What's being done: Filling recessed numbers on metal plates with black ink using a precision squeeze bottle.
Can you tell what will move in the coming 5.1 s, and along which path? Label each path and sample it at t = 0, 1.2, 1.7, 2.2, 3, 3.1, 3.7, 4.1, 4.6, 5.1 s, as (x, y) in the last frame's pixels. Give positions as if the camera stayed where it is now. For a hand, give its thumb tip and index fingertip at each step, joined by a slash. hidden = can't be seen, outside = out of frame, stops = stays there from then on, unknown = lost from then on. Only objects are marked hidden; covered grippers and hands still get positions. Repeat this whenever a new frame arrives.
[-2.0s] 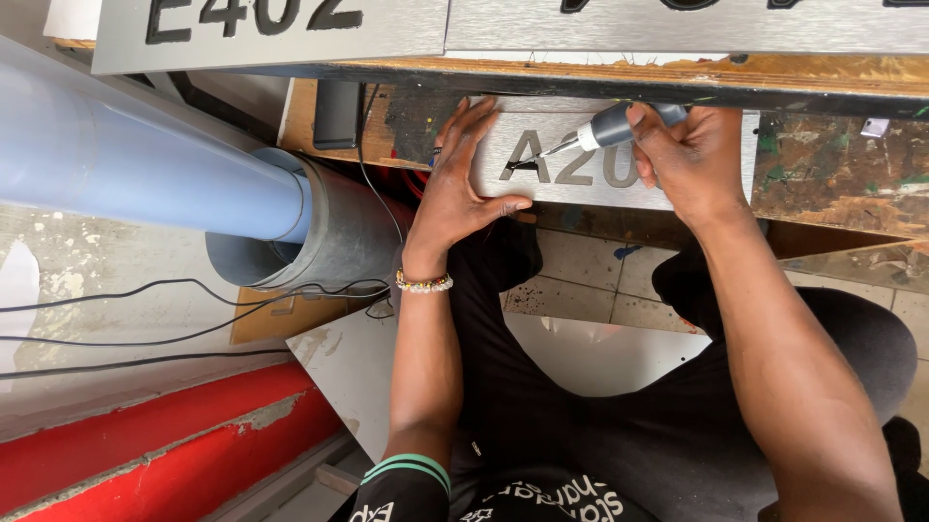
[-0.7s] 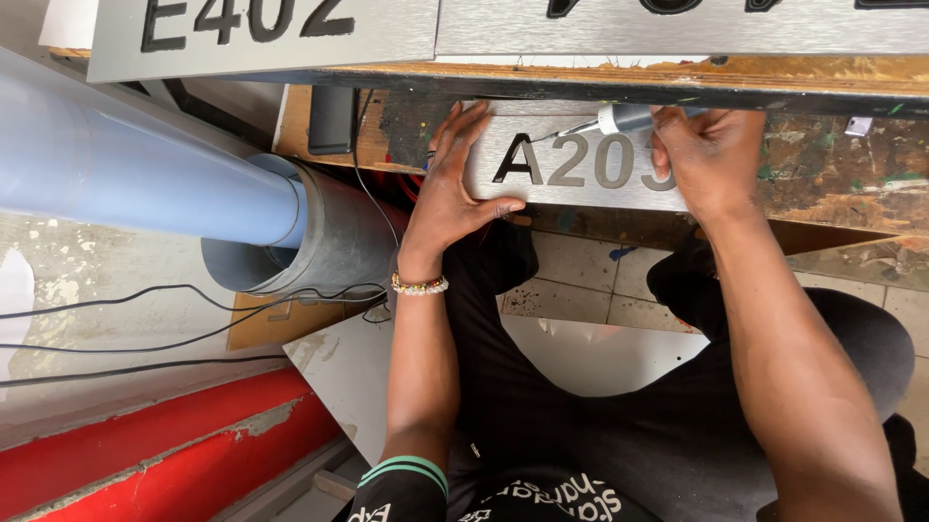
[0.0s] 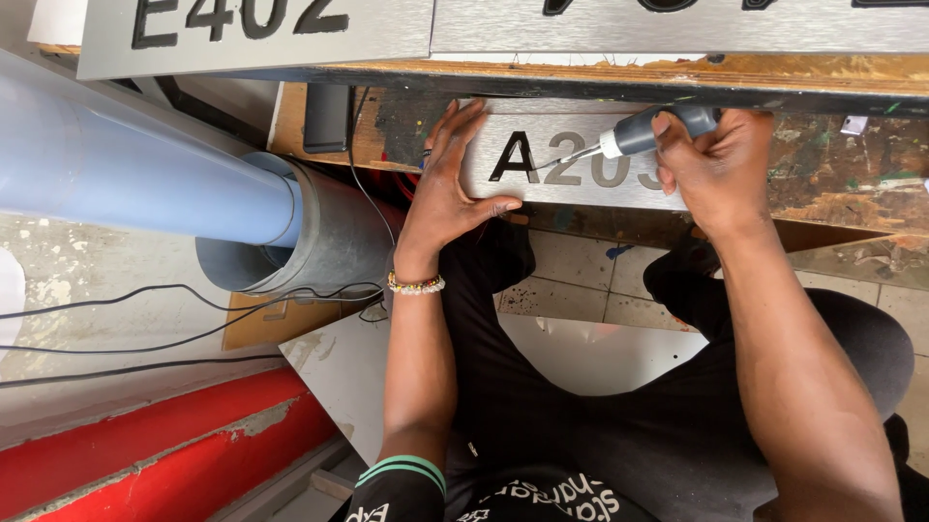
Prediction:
black ink squeeze bottle: (656, 129) (702, 123) (719, 115) (691, 113) (705, 120) (699, 125) (690, 138) (708, 135) (713, 135) (685, 119)
right hand: (654, 113)/(686, 173) (718, 115)/(713, 141) (739, 106)/(748, 132) (704, 95)/(716, 128) (718, 103)/(727, 145) (716, 114)/(713, 148) (695, 128)/(689, 173) (713, 125)/(717, 189) (719, 125)/(716, 177) (707, 114)/(695, 141)

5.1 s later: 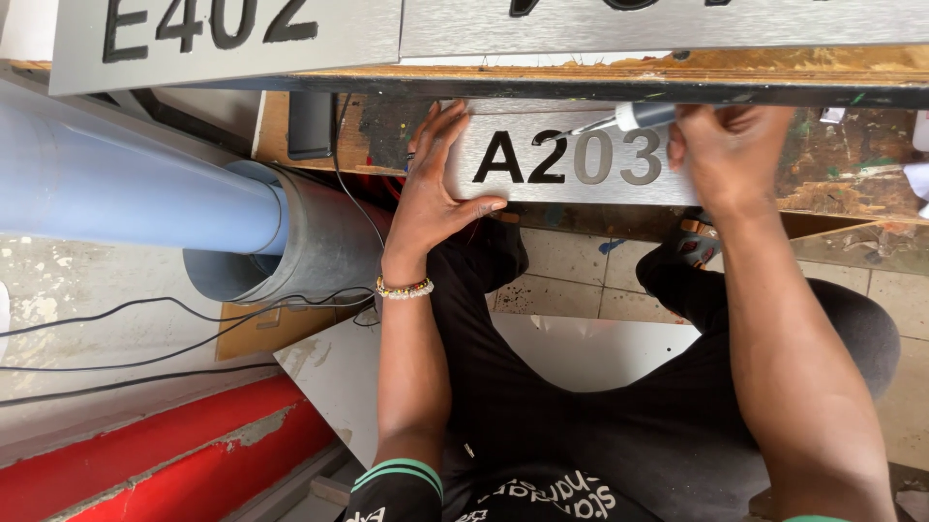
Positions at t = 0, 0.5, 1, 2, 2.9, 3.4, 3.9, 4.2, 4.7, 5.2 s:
black ink squeeze bottle: (665, 113) (656, 112) (744, 114) (726, 112) (751, 122) (740, 135) (750, 134) (800, 126) (800, 132) (802, 125)
right hand: (686, 108)/(675, 135) (665, 95)/(674, 135) (776, 90)/(793, 120) (747, 87)/(763, 127) (776, 100)/(802, 126) (747, 116)/(746, 160) (767, 112)/(768, 153) (834, 107)/(849, 143) (827, 117)/(846, 148) (834, 109)/(839, 140)

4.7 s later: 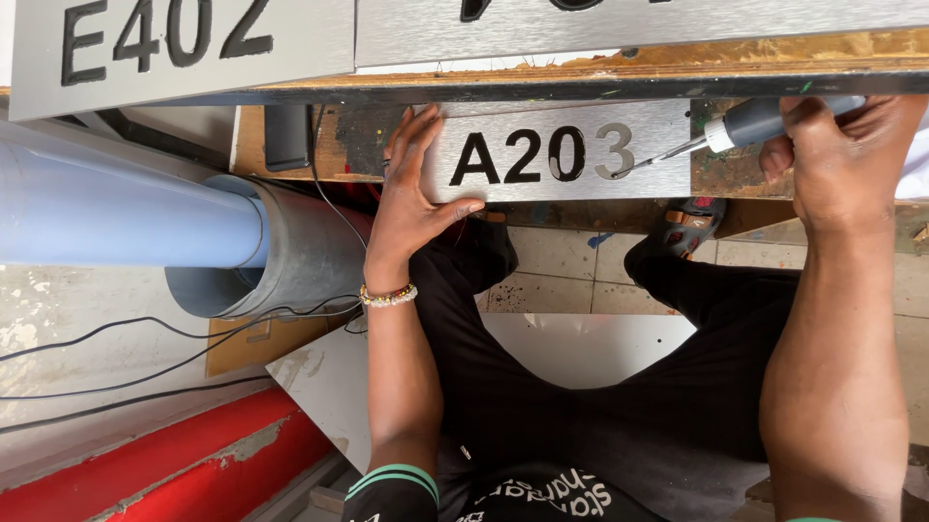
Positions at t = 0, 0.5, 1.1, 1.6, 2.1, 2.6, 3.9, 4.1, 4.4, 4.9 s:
black ink squeeze bottle: (768, 119) (769, 112) (787, 103) (778, 103) (769, 102) (767, 97) (736, 94) (737, 93) (749, 93) (773, 93)
right hand: (793, 103)/(813, 133) (799, 95)/(805, 126) (822, 53)/(837, 107) (810, 53)/(831, 96) (802, 66)/(824, 100) (798, 65)/(819, 92) (784, 81)/(803, 78) (783, 79)/(805, 78) (788, 73)/(815, 77) (811, 58)/(826, 85)

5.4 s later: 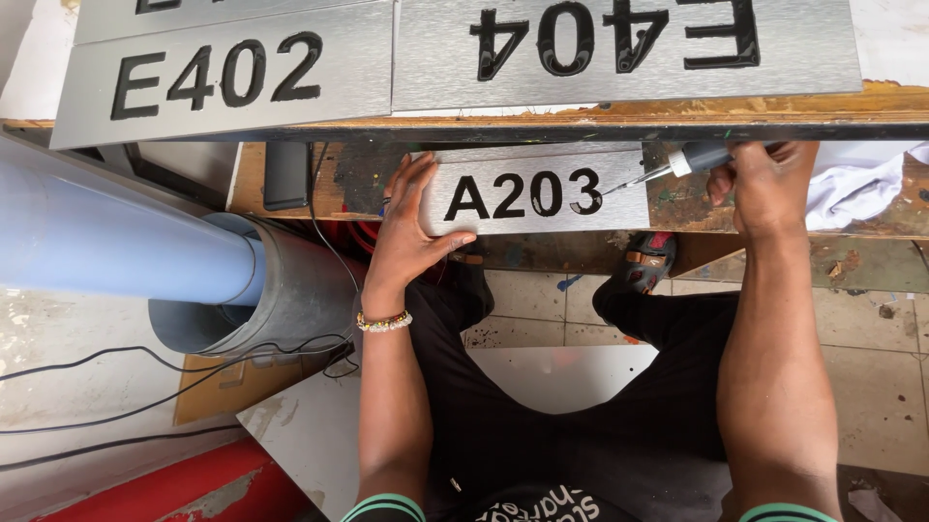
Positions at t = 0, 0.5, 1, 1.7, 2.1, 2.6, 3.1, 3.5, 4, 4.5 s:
black ink squeeze bottle: (710, 154) (714, 156) (687, 157) (681, 156) (637, 158) (640, 157) (714, 167) (738, 203) (714, 189) (721, 188)
A203 metal plate: (533, 193) (531, 194) (531, 194) (529, 196) (531, 195) (530, 196) (526, 194) (527, 196) (515, 218) (587, 273)
left hand: (473, 233)/(439, 161) (474, 235)/(436, 162) (474, 235)/(436, 163) (473, 236)/(434, 164) (478, 244)/(436, 168) (479, 244)/(435, 167) (469, 242)/(427, 166) (463, 252)/(426, 166) (446, 284)/(407, 186) (487, 338)/(444, 215)
right hand: (731, 140)/(743, 159) (735, 136)/(744, 156) (702, 139)/(713, 156) (697, 138)/(704, 160) (650, 140)/(650, 145) (651, 133)/(647, 140) (737, 154)/(716, 158) (715, 214)/(740, 209) (697, 212)/(742, 189) (780, 343)/(698, 326)

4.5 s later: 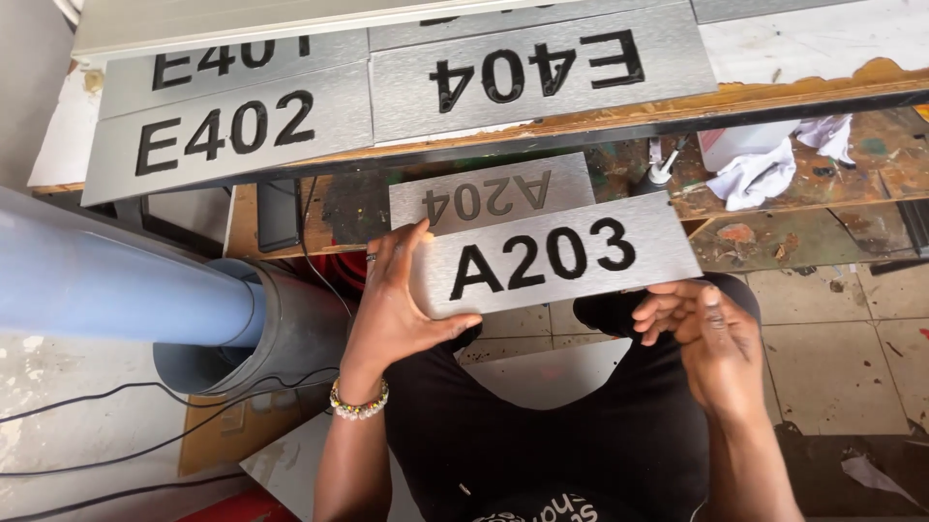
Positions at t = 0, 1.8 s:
left hand: (477, 325)/(427, 223) (518, 319)/(473, 253)

